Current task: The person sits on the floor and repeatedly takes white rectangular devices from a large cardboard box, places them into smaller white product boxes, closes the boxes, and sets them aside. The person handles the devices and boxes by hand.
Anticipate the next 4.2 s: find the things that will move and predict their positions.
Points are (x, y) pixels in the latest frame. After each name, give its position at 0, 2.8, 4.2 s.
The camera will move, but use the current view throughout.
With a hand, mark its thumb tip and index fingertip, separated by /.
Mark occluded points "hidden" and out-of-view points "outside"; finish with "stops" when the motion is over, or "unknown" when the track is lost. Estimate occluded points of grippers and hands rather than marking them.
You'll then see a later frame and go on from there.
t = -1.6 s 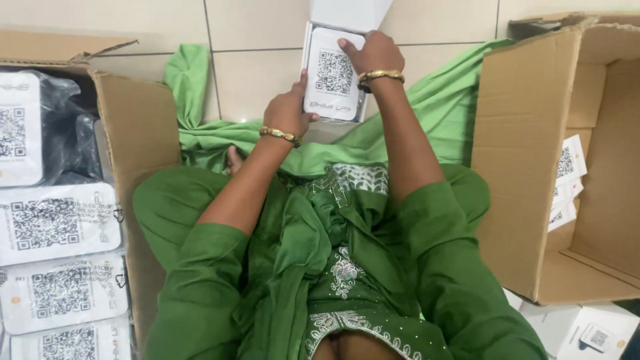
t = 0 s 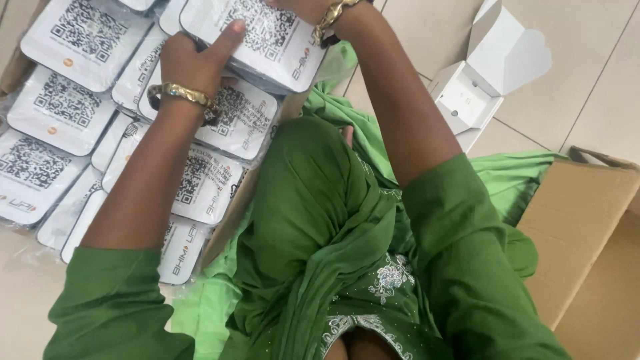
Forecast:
white product box: (465, 102) (465, 102) (496, 146)
white QR device in plastic wrap: (255, 33) (262, 29) (399, 91)
left hand: (236, 23)/(224, 38) (308, 135)/(282, 90) (509, 82)/(490, 70)
right hand: outside/(295, 6) (286, 64)/(292, 12) (609, 131)/(573, 104)

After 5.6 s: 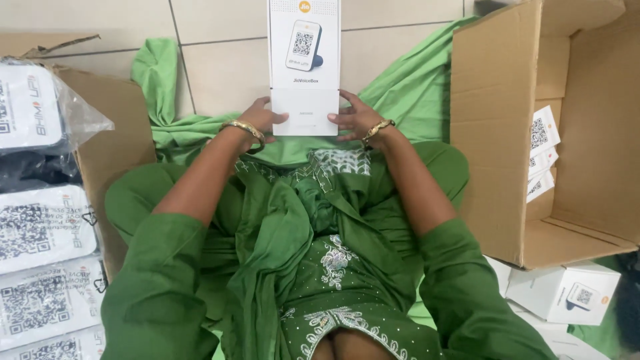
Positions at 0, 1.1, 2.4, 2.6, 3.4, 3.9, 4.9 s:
white product box: (305, 65) (315, 53) (545, 263) (539, 271) (557, 293) stops
left hand: (290, 115)/(273, 103) (285, 104)/(278, 40) (467, 261)/(507, 257) (448, 259)/(484, 254) (227, 91)/(221, 70) (35, 106)/outside (250, 84)/(232, 45)
right hand: (328, 116)/(337, 96) (340, 107)/(358, 46) (500, 250)/(515, 238) (505, 252)/(534, 239) (473, 90)/(513, 64) (342, 79)/(352, 53) (306, 50)/(316, 28)

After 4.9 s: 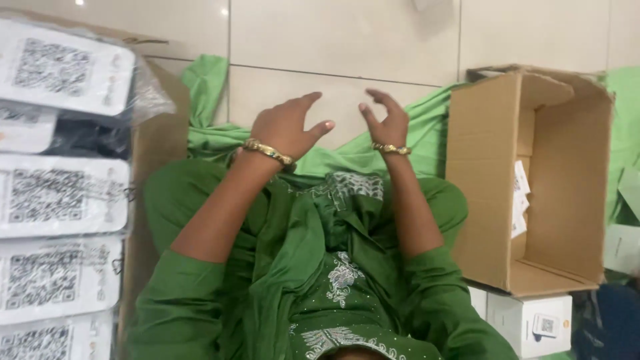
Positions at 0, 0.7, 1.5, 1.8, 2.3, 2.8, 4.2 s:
white product box: hidden (380, 82) (328, 91) (342, 107) (330, 129) (393, 145) (340, 148)
white QR code card: hidden hidden hidden (343, 103) (333, 126) (500, 163) (525, 200)
white QR device in plastic wrap: hidden hidden hidden hidden hidden (396, 144) (349, 145)
left hand: (329, 125)/(315, 94) (345, 124)/(335, 105) (316, 100)/(295, 116) (298, 81)/(301, 96) (320, 156)/(296, 109) (471, 193)/(471, 160) (332, 188)/(310, 122)
right hand: (361, 104)/(371, 89) (390, 113)/(383, 57) (327, 150)/(357, 112) (411, 71)/(418, 58) (335, 152)/(361, 127) (501, 198)/(520, 187) (350, 118)/(355, 124)

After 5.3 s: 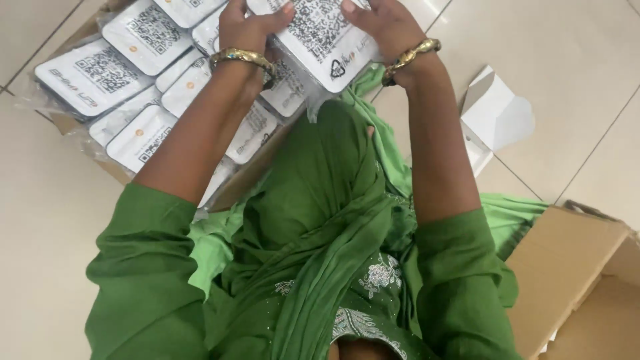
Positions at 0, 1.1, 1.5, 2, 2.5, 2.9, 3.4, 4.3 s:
white product box: (475, 150) (475, 150) (475, 150) (451, 165) (471, 162) (461, 173) (460, 142) (464, 145)
right hand: (348, 10)/outside (375, 90)/(371, 76) (483, 125)/(481, 117) (553, 158)/(499, 145) (478, 186)/(516, 155) (480, 202)/(492, 172) (441, 172)/(474, 166) (429, 186)/(483, 161)

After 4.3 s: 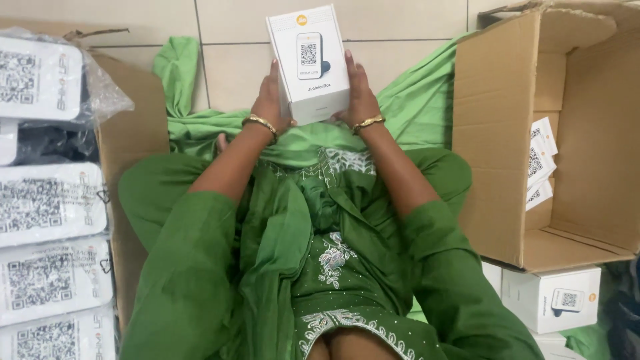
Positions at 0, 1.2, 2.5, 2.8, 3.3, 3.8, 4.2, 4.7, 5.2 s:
white product box: (309, 65) (586, 310) (581, 299) stops
white product box: hidden hidden (291, 76) (293, 79) (294, 74) (294, 76) (277, 61) stops
white QR code card: hidden hidden hidden hidden (294, 68) (306, 66) (478, 96) (532, 150) (532, 150)
left hand: (296, 125)/(269, 63) (467, 278)/(498, 273) (279, 88)/(250, 75) (279, 83)/(263, 113) (256, 64)/(248, 54) (288, 92)/(256, 50) (458, 118)/(449, 76) (469, 126)/(493, 94) (276, 113)/(247, 50)
right hand: (331, 119)/(349, 56) (523, 300)/(562, 306) (309, 99)/(329, 71) (300, 134)/(326, 75) (360, 14)/(365, 6) (313, 91)/(336, 72) (478, 125)/(511, 105) (533, 192)/(567, 188) (342, 79)/(351, 56)

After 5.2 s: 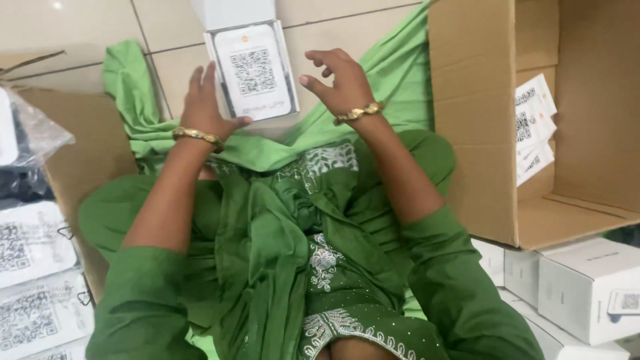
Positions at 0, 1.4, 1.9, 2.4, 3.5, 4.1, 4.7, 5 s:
white product box: (253, 78) (253, 78) (253, 78) (253, 78) (253, 78) (237, 79) (244, 76) (246, 73)
white QR device in plastic wrap: (253, 72) (230, 81) (25, 165) outside hidden hidden hidden hidden
left hand: (247, 121)/(206, 61) (245, 87)/(148, 19) outside outside (125, 68)/(109, 48) (163, 40)/outside (215, 91)/(189, 20) (214, 92)/(193, 20)
right hand: (304, 79)/(311, 52) (247, 16)/(252, 25) (1, 139)/outside (48, 188)/(43, 168) outside outside (267, 83)/(258, 10) (267, 91)/(260, 21)

